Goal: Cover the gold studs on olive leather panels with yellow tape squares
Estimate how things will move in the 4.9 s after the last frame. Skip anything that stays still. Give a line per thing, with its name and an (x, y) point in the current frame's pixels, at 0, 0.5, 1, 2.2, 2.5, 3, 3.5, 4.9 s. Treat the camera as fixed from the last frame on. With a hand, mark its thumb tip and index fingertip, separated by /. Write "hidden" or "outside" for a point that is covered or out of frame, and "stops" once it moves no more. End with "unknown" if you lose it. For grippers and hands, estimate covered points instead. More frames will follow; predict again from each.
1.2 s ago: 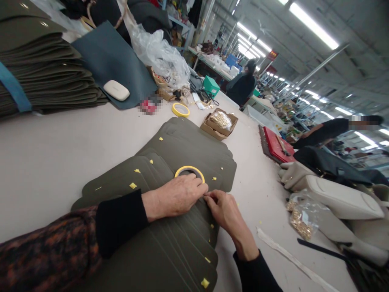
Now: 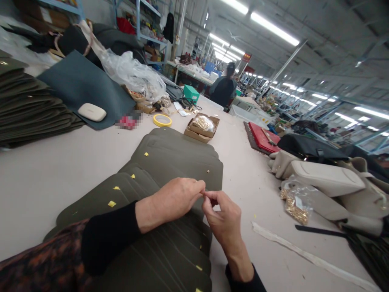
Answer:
yellow tape roll: (185, 181) (187, 170) (183, 176) (182, 176) (188, 179) (185, 178) stops
left hand: (199, 193)/(198, 197) (198, 183)/(198, 185) (191, 192)/(194, 192) (194, 189)/(196, 191) (198, 192)/(205, 187) (196, 192)/(198, 192) stops
right hand: (209, 198)/(203, 197) (218, 184)/(217, 185) (208, 191)/(207, 194) (204, 196)/(202, 201) (208, 195)/(204, 190) (205, 195)/(199, 195) (208, 185)/(208, 188) (205, 199)/(202, 203)

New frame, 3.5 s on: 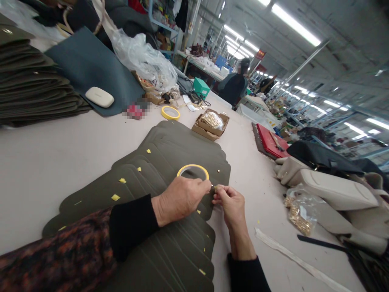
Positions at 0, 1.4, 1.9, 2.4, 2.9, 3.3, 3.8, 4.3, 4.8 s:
yellow tape square: hidden hidden hidden hidden (217, 191) (213, 200) (212, 202) (211, 203) (210, 205)
left hand: (204, 190)/(204, 192) (202, 190)/(205, 192) (206, 197)/(215, 185) (209, 192)/(208, 195) (203, 189)/(203, 190) (201, 192)/(202, 193) (201, 191)/(201, 193) (203, 192)/(203, 193) (205, 193)/(209, 193)
right hand: (216, 185)/(215, 189) (211, 200)/(207, 204) (213, 197)/(207, 197) (217, 191)/(215, 194) (220, 190)/(218, 191) (215, 199)/(213, 203) (217, 198)/(215, 195) (215, 200)/(210, 205) (217, 200)/(213, 199)

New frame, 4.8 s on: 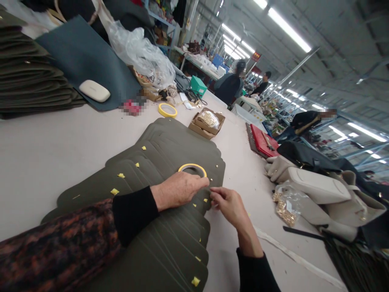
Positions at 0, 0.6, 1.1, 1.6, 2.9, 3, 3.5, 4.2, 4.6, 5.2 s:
yellow tape square: hidden hidden (214, 181) (210, 178) hidden hidden hidden (206, 198) stops
yellow tape square: hidden hidden hidden hidden hidden hidden hidden (212, 186) (211, 190) (210, 195)
left hand: (201, 189)/(205, 189) (203, 191)/(206, 188) (202, 186)/(203, 189) (194, 189)/(196, 192) (205, 190)/(210, 183) (205, 190)/(208, 186) (204, 184)/(203, 188) (196, 192)/(197, 195) (195, 190)/(196, 193) (199, 189)/(198, 192)
right hand: (212, 195)/(208, 195) (212, 193)/(206, 193) (215, 181)/(214, 183) (213, 180)/(211, 178) (211, 191)/(205, 191) (211, 191)/(206, 192) (213, 186)/(209, 187) (214, 187)/(211, 187) (217, 191)/(212, 191) (212, 194)/(209, 198)

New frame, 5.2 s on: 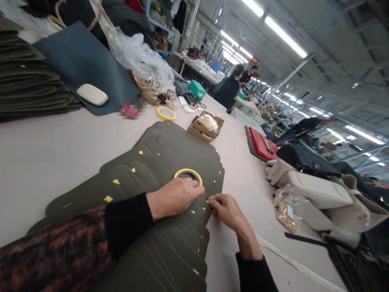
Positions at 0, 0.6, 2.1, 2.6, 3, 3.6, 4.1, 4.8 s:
yellow tape square: hidden hidden (215, 181) hidden hidden hidden (206, 214) (206, 214)
yellow tape square: hidden hidden hidden hidden hidden hidden (222, 195) (215, 205)
left hand: (197, 196)/(196, 198) (203, 198)/(211, 187) (197, 191)/(198, 193) (203, 189)/(202, 190) (205, 193)/(213, 187) (203, 192)/(202, 194) (200, 189)/(201, 192) (199, 195)/(200, 196)
right hand: (211, 200)/(208, 204) (209, 199)/(203, 198) (220, 182)/(221, 180) (215, 183)/(212, 188) (216, 193)/(212, 189) (211, 197)/(205, 197) (222, 194)/(221, 196) (217, 204)/(216, 209)

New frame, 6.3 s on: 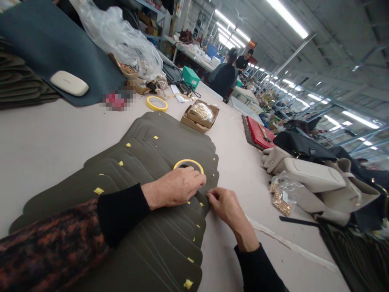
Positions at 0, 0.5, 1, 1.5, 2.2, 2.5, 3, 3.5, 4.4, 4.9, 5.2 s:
yellow tape square: hidden hidden hidden (214, 184) (209, 184) (208, 185) (206, 195) stops
left hand: (200, 187)/(199, 188) (201, 190)/(214, 177) (200, 189)/(201, 189) (200, 189)/(200, 192) (193, 189)/(195, 192) (192, 188)/(195, 190) (198, 185)/(201, 187) (202, 190)/(208, 183) (192, 183)/(193, 186) (191, 181)/(194, 184) (193, 180)/(195, 182)
right hand: (211, 196)/(207, 201) (216, 192)/(212, 187) (209, 192)/(203, 192) (214, 185)/(214, 188) (212, 183)/(213, 180) (212, 187)/(209, 188) (210, 193)/(207, 196) (209, 191)/(203, 191) (211, 180)/(210, 185) (216, 179)/(217, 177) (211, 180)/(208, 182)

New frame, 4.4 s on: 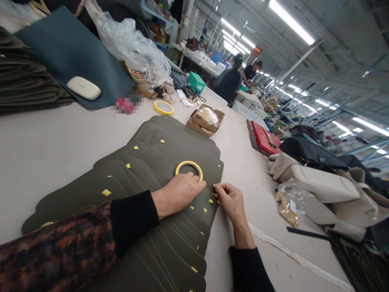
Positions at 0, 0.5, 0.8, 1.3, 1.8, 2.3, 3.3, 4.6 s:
yellow tape roll: (189, 172) (190, 171) (191, 170) (194, 171) (196, 175) (197, 173) (191, 171) (189, 170)
yellow tape square: (215, 186) (215, 185) (213, 189) (209, 196) stops
left hand: (196, 188)/(197, 191) (196, 186)/(199, 189) (197, 184)/(199, 187) (204, 186)/(208, 187) (205, 190)/(212, 180) (206, 187)/(205, 190) (196, 186)/(198, 189) (197, 184)/(198, 187)
right hand: (216, 185)/(215, 190) (220, 184)/(222, 182) (216, 185)/(213, 187) (215, 194)/(211, 196) (212, 190)/(207, 190) (218, 182)/(217, 185) (218, 178)/(216, 180) (218, 175)/(218, 177)

